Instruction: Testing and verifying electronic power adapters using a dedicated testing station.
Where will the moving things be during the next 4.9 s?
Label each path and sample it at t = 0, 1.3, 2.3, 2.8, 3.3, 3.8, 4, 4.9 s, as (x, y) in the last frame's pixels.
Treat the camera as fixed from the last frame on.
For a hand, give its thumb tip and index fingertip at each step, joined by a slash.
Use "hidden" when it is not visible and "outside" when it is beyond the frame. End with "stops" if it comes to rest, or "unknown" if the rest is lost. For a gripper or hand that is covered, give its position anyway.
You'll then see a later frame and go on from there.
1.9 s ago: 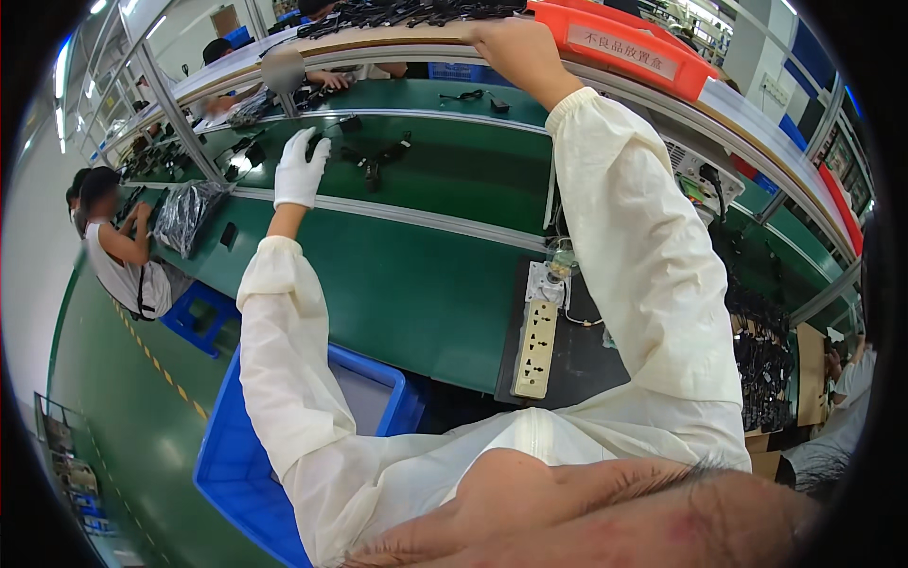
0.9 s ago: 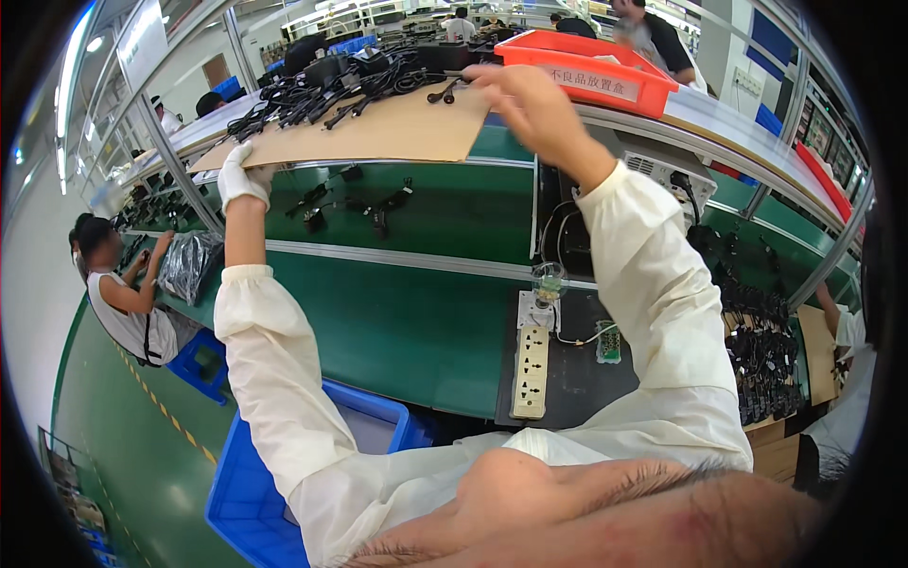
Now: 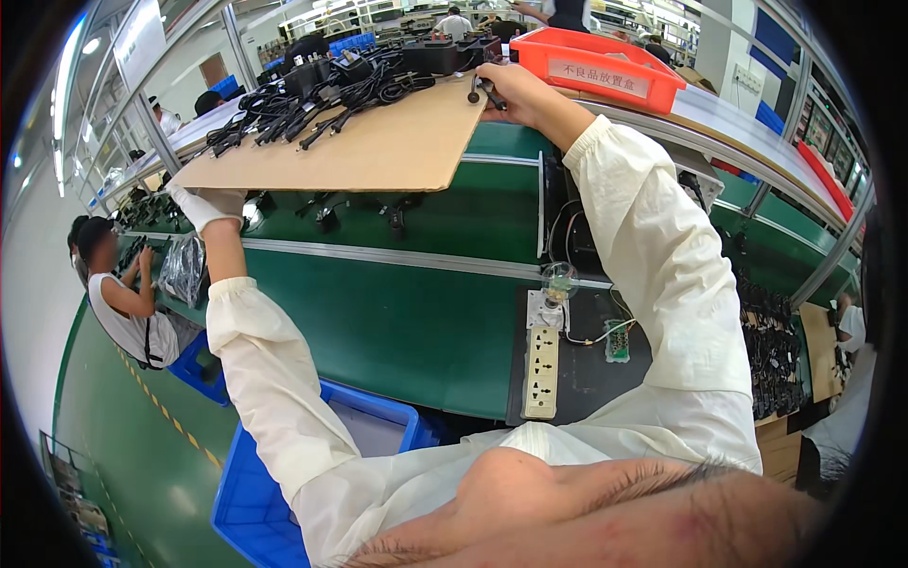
cardboard sheet loaded with adapters: (348, 125) (318, 225) (346, 362) (358, 347) (369, 325) stops
black power adapter with cable: hidden (501, 64) (499, 282) (448, 265) (572, 321) (533, 361) (524, 336) (530, 328)
left hand: (180, 172)/(209, 151) (200, 217)/(220, 198) (250, 385)/(260, 365) (284, 393)/(273, 390) (332, 361)/(308, 338) (543, 341)/(563, 322) (528, 316)/(534, 305) (520, 311)/(514, 301)
right hand: (473, 65)/(466, 81) (439, 135)/(437, 123) (436, 327)/(437, 319) (496, 250)/(481, 241) (570, 298)/(545, 287) (629, 291)/(613, 272) (627, 348)/(621, 349) (628, 329)/(626, 324)

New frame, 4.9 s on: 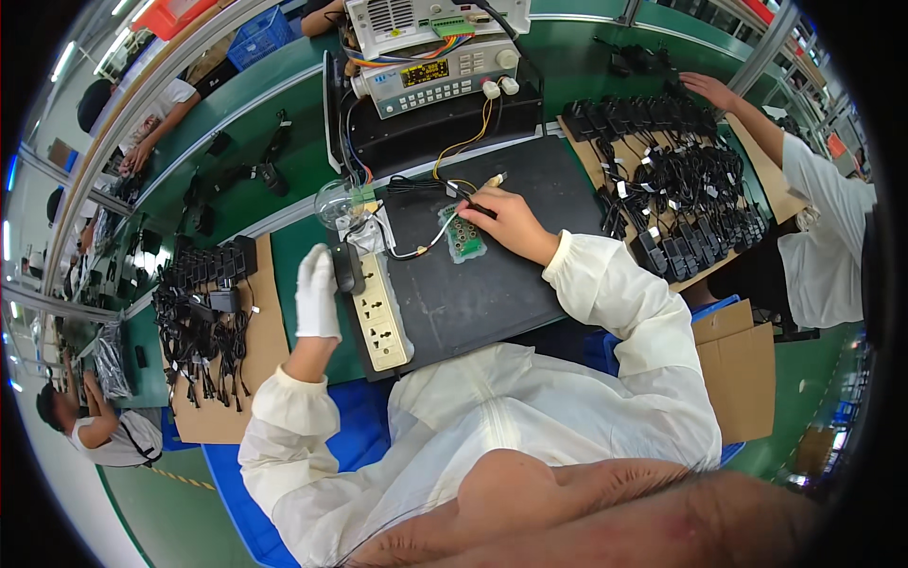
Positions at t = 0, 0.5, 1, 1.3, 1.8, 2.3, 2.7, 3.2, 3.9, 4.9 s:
black power adapter with cable: (348, 267) (347, 265) (345, 270) (345, 265) (345, 265) (345, 265) (345, 265) (345, 265) (327, 264) (395, 352)
black power adapter with cable: (271, 176) (271, 176) (271, 173) (214, 187) (445, 425) (440, 384) (355, 335) (366, 324) stops
left hand: (325, 255)/(324, 242) (278, 180)/(272, 179) (285, 153)/(275, 151) (190, 178)/(201, 160) (448, 395)/(466, 408) (443, 402)/(451, 365) (334, 320)/(348, 304) (362, 304)/(362, 294) (353, 272)/(319, 233) (453, 376)/(390, 305)
right hand: (470, 213)/(467, 206) (467, 213)/(467, 204) (471, 220)/(465, 199) (490, 199)/(486, 169) (468, 328)/(480, 336) (556, 317)/(561, 328) (456, 354)/(454, 359) (476, 223)/(479, 212) (467, 212)/(462, 198) (465, 319)/(426, 270)

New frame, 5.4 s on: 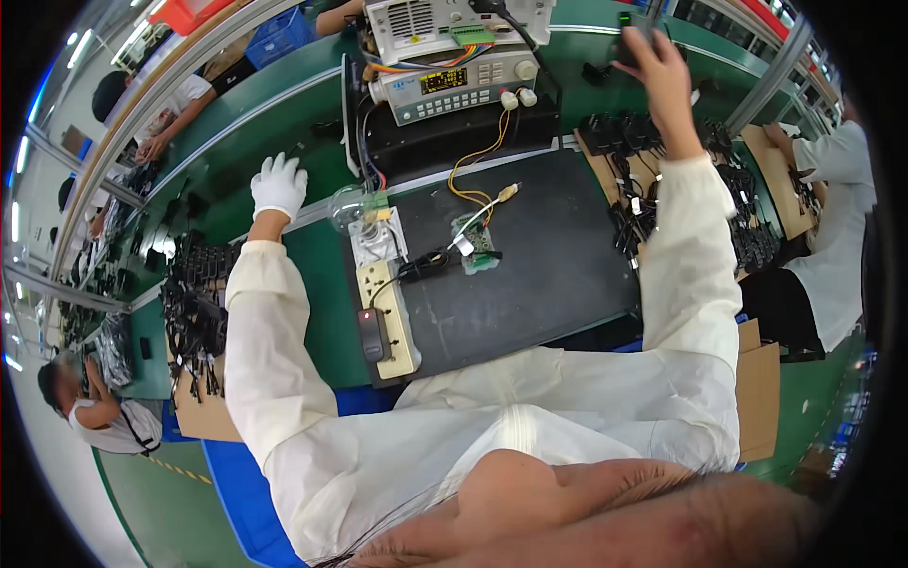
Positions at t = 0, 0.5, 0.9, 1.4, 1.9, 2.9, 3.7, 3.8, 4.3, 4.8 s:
black power adapter with cable: (634, 43) (591, 115) hidden hidden hidden hidden hidden hidden hidden hidden
black power adapter with cable: (372, 334) (372, 334) (372, 334) (372, 334) (372, 334) (376, 329) (437, 371) (468, 359) (602, 74) (600, 63)
black power adapter with cable: (256, 189) (256, 182) (241, 286) (295, 290) (363, 276) (362, 265) (353, 281) (353, 281) (357, 266) (359, 271)
left hand: (301, 168)/(295, 150) (254, 162)/(262, 158) (191, 266)/(234, 216) (272, 260)/(298, 239) (349, 248)/(362, 242) (404, 344)/(375, 296) (474, 405)/(416, 330) (487, 392)/(461, 327) (388, 286)/(347, 249) (386, 277)/(360, 237)
right hand: (635, 36)/(628, 27) (579, 98)/(586, 91) (510, 140)/(496, 98) (501, 271)/(506, 299) (496, 251)/(495, 245) (487, 221)/(484, 210) (471, 379)/(442, 349) (489, 365)/(464, 335) (594, 79)/(610, 72) (588, 84)/(589, 79)

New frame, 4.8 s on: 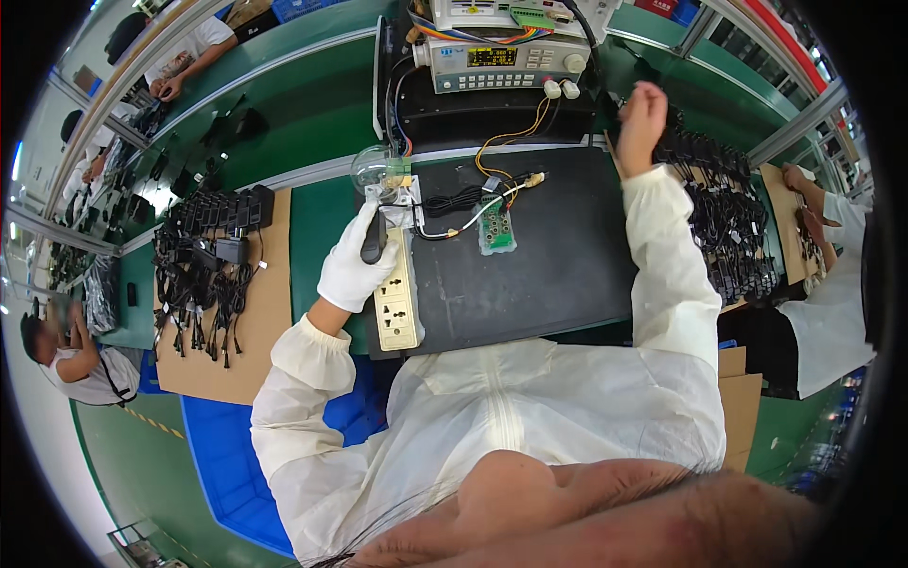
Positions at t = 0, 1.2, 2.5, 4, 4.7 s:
black power adapter with cable: (373, 234) (184, 487) hidden hidden hidden
black power adapter with cable: (230, 250) (230, 250) (230, 250) (230, 250) (281, 235)
left hand: (397, 245)/(376, 200) (190, 486)/(172, 469) (242, 385)/(241, 378) (183, 236)/(167, 239) (248, 273)/(231, 244)
right hand: (630, 88)/(631, 84) (532, 169)/(517, 171) (530, 177)/(522, 181) (503, 188)/(494, 193) (502, 196)/(495, 201)

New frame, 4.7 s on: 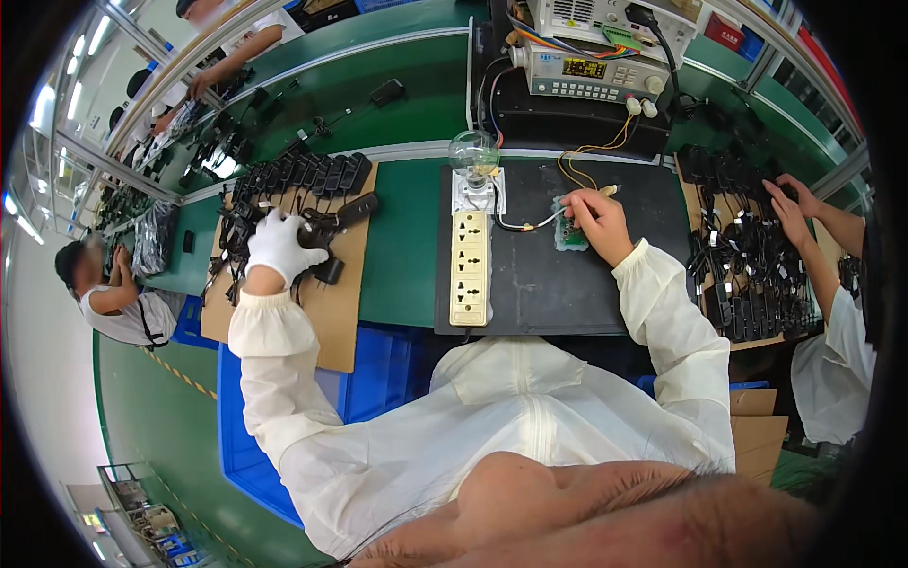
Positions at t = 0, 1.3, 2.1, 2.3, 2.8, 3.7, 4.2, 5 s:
black power adapter with cable: hidden (314, 71) (431, 318) (398, 256) (438, 226) (448, 220) (444, 222) (453, 217)
black power adapter with cable: (326, 268) (326, 268) (326, 268) (326, 268) (326, 268) (326, 268) (369, 281) (268, 301)
black power adapter with cable: (357, 209) hidden hidden hidden (377, 230) stops
left hand: (318, 240)/(305, 211) (336, 78)/(347, 14) (484, 301)/(489, 267) (408, 241)/(429, 223) (430, 205)/(444, 197) (453, 200)/(457, 190) (388, 284)/(361, 253) (270, 335)/(277, 285)
right hand: (575, 199)/(568, 203) (462, 280)/(454, 215) (593, 231)/(586, 242) (584, 254)/(566, 264) (582, 247)/(564, 261) (580, 208)/(584, 196) (581, 211)/(587, 196) (592, 213)/(601, 188)

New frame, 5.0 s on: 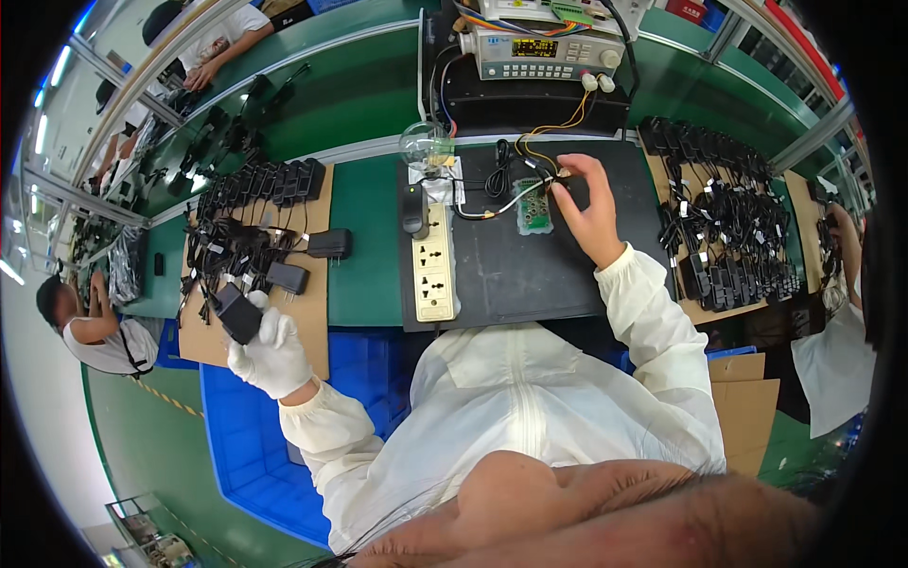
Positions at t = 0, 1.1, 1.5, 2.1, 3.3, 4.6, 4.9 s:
black power adapter with cable: (414, 210) (413, 208) (413, 208) (413, 208) (284, 215) (695, 93) (660, 91)
black power adapter with cable: (237, 312) (427, 353) (400, 283) (401, 270) (409, 275) (421, 270) (421, 270)
black power adapter with cable: (288, 277) (288, 277) (288, 277) (288, 277) hidden (293, 264) (202, 298)
left hand: (241, 346)/(242, 295) (432, 343)/(430, 303) (416, 273)/(398, 248) (421, 266)/(399, 224) (286, 234)/(283, 178) (309, 265)/(285, 252) (207, 290)/(196, 283)
right hand: (554, 193)/(561, 166) (578, 206)/(587, 204) (533, 281)/(539, 272) (566, 243)/(563, 233) (545, 192)/(543, 179) (684, 85)/(702, 87) (654, 101)/(670, 92)

